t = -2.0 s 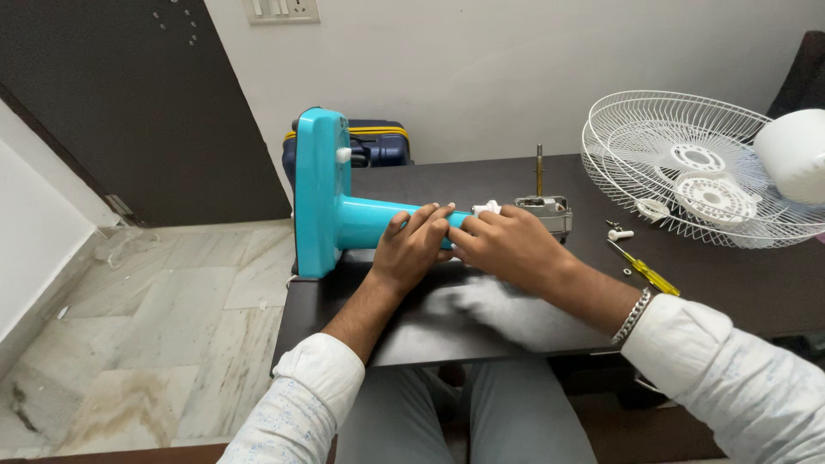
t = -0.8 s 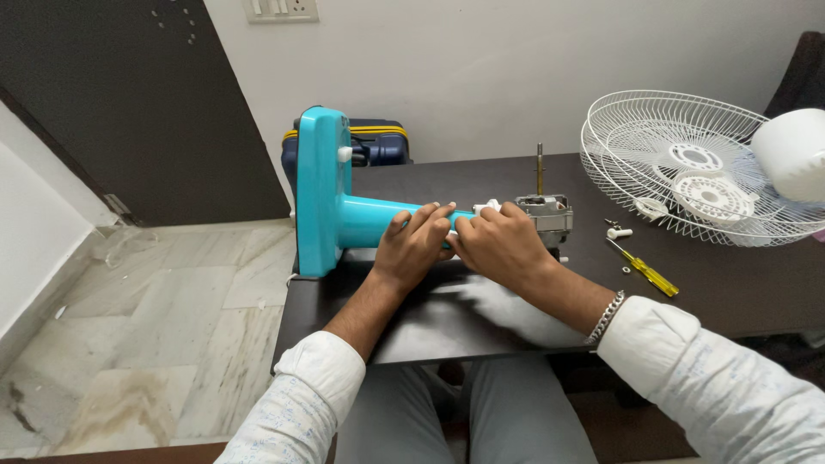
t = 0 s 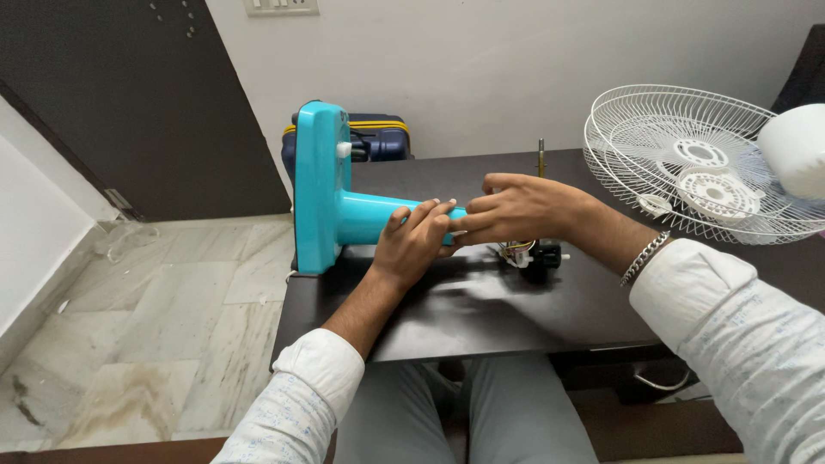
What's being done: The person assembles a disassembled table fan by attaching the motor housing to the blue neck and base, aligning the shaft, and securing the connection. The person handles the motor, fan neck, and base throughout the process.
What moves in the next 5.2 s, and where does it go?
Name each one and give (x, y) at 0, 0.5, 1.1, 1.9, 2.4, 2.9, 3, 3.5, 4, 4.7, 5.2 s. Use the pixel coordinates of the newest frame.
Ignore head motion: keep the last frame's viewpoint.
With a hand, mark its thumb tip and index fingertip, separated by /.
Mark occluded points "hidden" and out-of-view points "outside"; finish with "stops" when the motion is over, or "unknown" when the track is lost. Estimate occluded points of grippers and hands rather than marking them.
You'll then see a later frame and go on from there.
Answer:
metal fan motor with shaft: (541, 246) (542, 244) (542, 211) stops
left hand: (459, 233)/(442, 222) (459, 241)/(442, 219) (462, 234)/(441, 214) (454, 239)/(445, 221) (465, 250)/(454, 202) (461, 244)/(450, 199) (461, 243)/(450, 200) (458, 243)/(456, 202) (445, 237)/(461, 230) (455, 239)/(459, 211) (438, 247)/(457, 248)
right hand: (487, 228)/(450, 241) (467, 223)/(463, 225) (451, 235)/(473, 235) (543, 244)/(570, 173) (525, 245)/(553, 185) (522, 250)/(557, 188) (522, 250)/(557, 188) (519, 249)/(559, 189) (522, 244)/(559, 183) (525, 239)/(560, 174) (522, 240)/(554, 185)

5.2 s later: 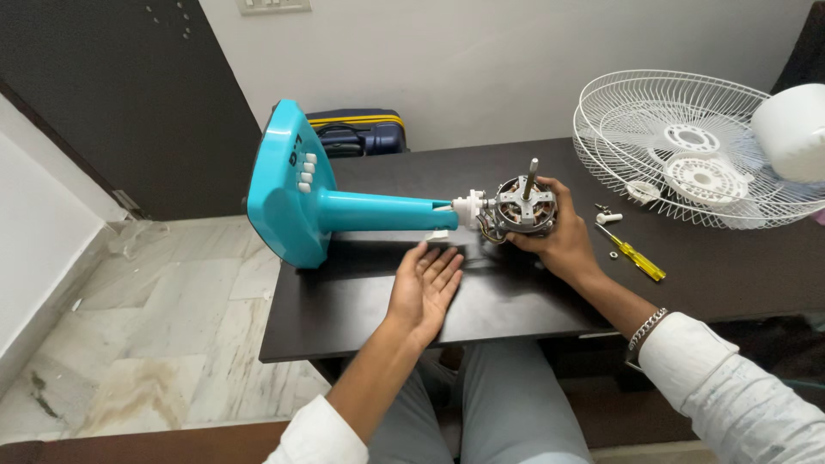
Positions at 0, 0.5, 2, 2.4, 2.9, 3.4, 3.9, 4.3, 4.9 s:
blue fan base and neck: (320, 206) (321, 199) (347, 177) (349, 175) (337, 193) (328, 201) stops
white wing knob bolt: (436, 236) (436, 233) (448, 207) (449, 206) (448, 226) (444, 224) (446, 225) (446, 229) (449, 220)
left hand: (422, 245)/(443, 245) (419, 233)/(450, 226) (441, 237)/(449, 204) (445, 211)/(453, 202) (448, 235)/(459, 225) (439, 241)/(437, 194) (440, 244)/(432, 204) (453, 236)/(428, 222) (452, 219)/(425, 237)
right hand: (508, 237)/(540, 179) (507, 238)/(541, 182) (535, 201)/(547, 173) (551, 191)/(546, 171) (551, 192)/(534, 183) (551, 194)/(540, 178) (554, 195)/(541, 177) (551, 197)/(540, 179) (548, 196)/(540, 177)

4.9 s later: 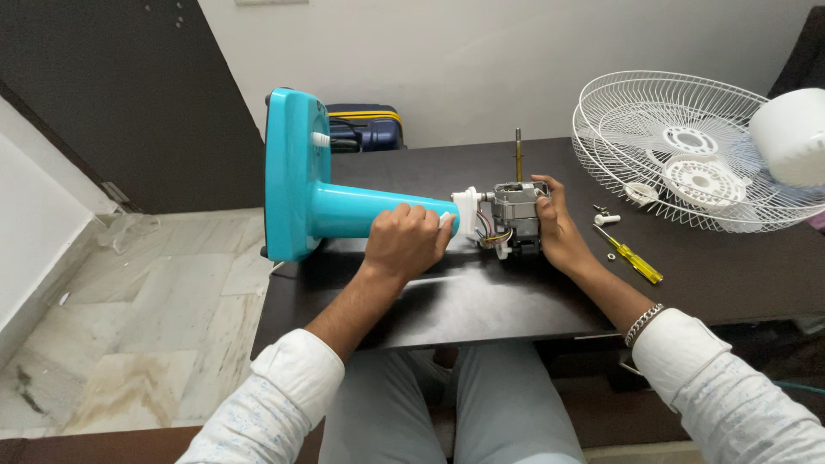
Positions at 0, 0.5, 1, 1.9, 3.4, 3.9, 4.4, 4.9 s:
blue fan base and neck: (320, 202) (317, 204) (313, 204) (313, 206) (312, 193) stops
metal fan motor with shaft: (517, 213) (517, 213) (516, 212) (516, 212) (507, 216) (509, 218) (514, 224) (502, 237)
white wing knob bolt: (446, 219) (444, 220) (439, 227) (430, 239) hidden hidden hidden hidden
left hand: (450, 219)/(422, 236) (448, 219)/(426, 243) (407, 193)/(387, 207) (410, 213)/(434, 223) (429, 190)/(424, 181) (433, 190)/(423, 169) (435, 198)/(426, 171) (430, 200)/(426, 175)
right hand: (545, 197)/(537, 178) (545, 202)/(538, 178) (543, 202)/(539, 177) (526, 233)/(547, 188) (552, 251)/(542, 204) (614, 264)/(601, 254) (607, 263)/(600, 250) (480, 209)/(474, 193)

